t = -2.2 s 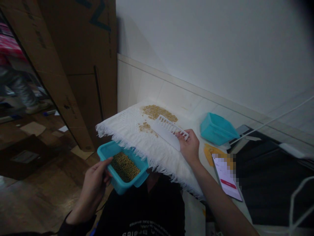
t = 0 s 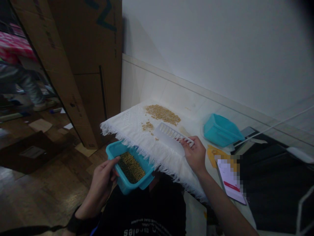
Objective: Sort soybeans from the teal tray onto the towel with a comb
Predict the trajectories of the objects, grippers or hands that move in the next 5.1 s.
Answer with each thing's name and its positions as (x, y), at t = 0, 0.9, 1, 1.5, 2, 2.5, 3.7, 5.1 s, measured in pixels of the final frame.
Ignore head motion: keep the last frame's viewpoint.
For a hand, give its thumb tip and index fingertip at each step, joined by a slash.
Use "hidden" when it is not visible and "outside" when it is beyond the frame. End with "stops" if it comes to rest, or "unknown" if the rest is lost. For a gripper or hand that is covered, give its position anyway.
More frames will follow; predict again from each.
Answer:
white comb: (172, 139) (169, 146) (167, 148) (168, 133) (162, 131) (161, 133) (156, 130) (156, 133)
left hand: (121, 157)/(116, 170) (125, 159)/(121, 174) (125, 159)/(121, 174) (124, 159)/(120, 174) (122, 158)/(118, 172) (121, 158)/(117, 172) stops
right hand: (181, 140)/(184, 143) (178, 151)/(181, 153) (177, 153)/(181, 154) (175, 135)/(179, 138) (170, 132)/(174, 135) (168, 134)/(173, 137) (163, 129)/(167, 132) (165, 133)/(170, 134)

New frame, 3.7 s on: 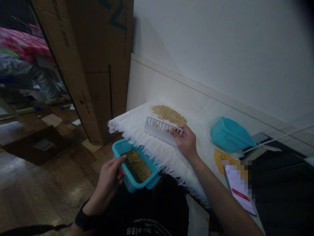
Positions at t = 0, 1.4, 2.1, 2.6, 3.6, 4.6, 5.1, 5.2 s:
white comb: (163, 130) (163, 133) (165, 132) (173, 129) (171, 133) (171, 135) stops
right hand: (171, 130)/(174, 133) (173, 134)/(178, 135) (176, 132)/(180, 134) (182, 128)/(185, 132) (180, 132)/(183, 135) (180, 135)/(185, 137) stops

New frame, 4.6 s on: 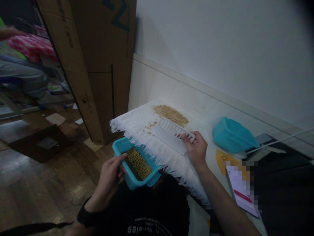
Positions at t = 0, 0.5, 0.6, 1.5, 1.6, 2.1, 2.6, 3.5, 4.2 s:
teal tray of soybeans: (136, 163) (136, 163) (136, 163) (135, 162) (135, 162) (134, 162) (133, 161) (133, 161) (130, 159)
white comb: (172, 135) (172, 135) (172, 135) (165, 135) (164, 135) (168, 128) (165, 128) (162, 132) (162, 133)
left hand: (127, 154)/(123, 166) (127, 154)/(123, 166) (127, 154)/(123, 166) (126, 153)/(121, 166) (125, 153)/(121, 166) (125, 153)/(120, 165) (124, 152)/(120, 166) (123, 152)/(119, 166) (120, 151)/(117, 164)
right hand: (182, 134)/(186, 137) (181, 135)/(185, 138) (180, 135)/(185, 137) (174, 134)/(178, 137) (173, 134)/(177, 137) (175, 130)/(179, 133) (171, 127)/(175, 130) (170, 132)/(174, 135) (170, 134)/(173, 137)

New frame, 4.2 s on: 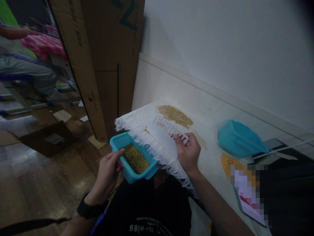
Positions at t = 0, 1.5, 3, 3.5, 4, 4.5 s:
white comb: (167, 133) (162, 131) (163, 141) (180, 137) (168, 128) (163, 125)
right hand: (175, 135)/(179, 138) (169, 131)/(173, 134) (172, 141)/(176, 144) (187, 135)/(191, 140) (175, 126)/(178, 130) (169, 123)/(173, 127)

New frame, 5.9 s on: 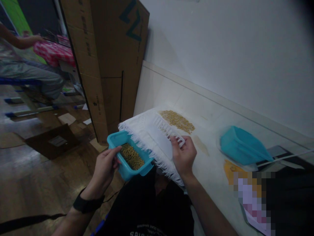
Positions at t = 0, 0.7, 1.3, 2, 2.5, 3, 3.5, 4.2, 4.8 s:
teal tray of soybeans: (130, 156) (136, 161) stops
white comb: (165, 134) (177, 141) (196, 144) (176, 124) (175, 125) (170, 124) (167, 125) (165, 125) (162, 126)
left hand: (123, 147)/(118, 157) (127, 153)/(124, 162) (128, 154)/(125, 161) (128, 153)/(124, 164) stops
right hand: (172, 138)/(175, 142) (185, 140)/(187, 147) (205, 141)/(208, 146) (184, 121)/(186, 124) (182, 122)/(184, 125) (177, 123)/(179, 125) (175, 123)/(177, 126) (172, 123)/(175, 126) (169, 125)/(171, 128)

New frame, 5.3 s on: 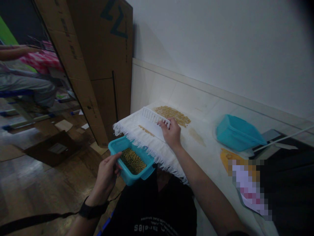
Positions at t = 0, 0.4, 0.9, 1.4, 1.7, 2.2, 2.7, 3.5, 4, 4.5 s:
white comb: (153, 123) (152, 124) (151, 124) (151, 124) (155, 124) (168, 126) (170, 137) (168, 139) (166, 139) (160, 140)
right hand: (160, 122)/(163, 123) (159, 122)/(163, 125) (158, 123)/(162, 126) (158, 123)/(162, 126) (163, 121)/(166, 123) (175, 123)/(179, 124) (177, 138)/(182, 140) (175, 140)/(179, 141) (174, 140)/(178, 141) (168, 142)/(172, 143)

